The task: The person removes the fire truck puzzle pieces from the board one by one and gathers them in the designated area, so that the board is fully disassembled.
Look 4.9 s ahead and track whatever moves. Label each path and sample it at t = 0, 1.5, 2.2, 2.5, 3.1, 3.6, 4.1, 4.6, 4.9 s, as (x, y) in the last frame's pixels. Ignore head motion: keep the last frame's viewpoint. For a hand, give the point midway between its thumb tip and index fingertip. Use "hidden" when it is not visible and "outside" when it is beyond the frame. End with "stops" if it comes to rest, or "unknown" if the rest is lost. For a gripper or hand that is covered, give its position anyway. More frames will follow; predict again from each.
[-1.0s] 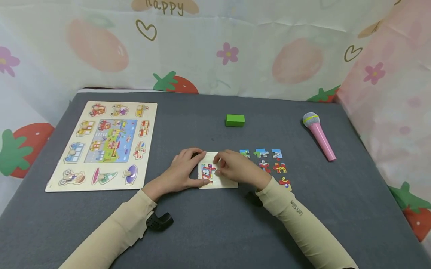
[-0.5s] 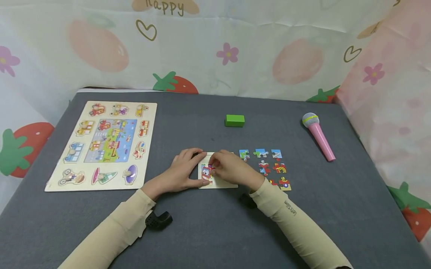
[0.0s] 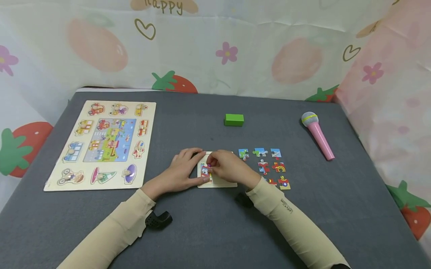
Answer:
red puzzle piece with blue truck window: (206, 170) (206, 170) (207, 170) (208, 170) (225, 159) (248, 169) stops
right hand: (206, 166) (208, 162) (208, 162) (208, 161) (225, 154) (245, 162) (245, 160) (244, 162) (230, 165)

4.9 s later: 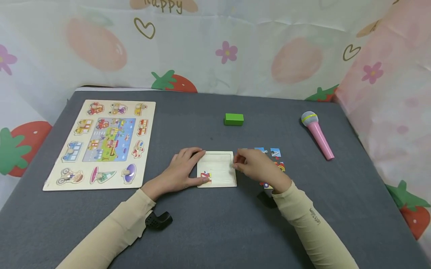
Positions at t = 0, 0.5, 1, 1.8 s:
red and yellow corner puzzle piece: (205, 176) (205, 176) (205, 177) (240, 173)
right hand: (230, 165) (209, 173) (209, 172) (239, 166)

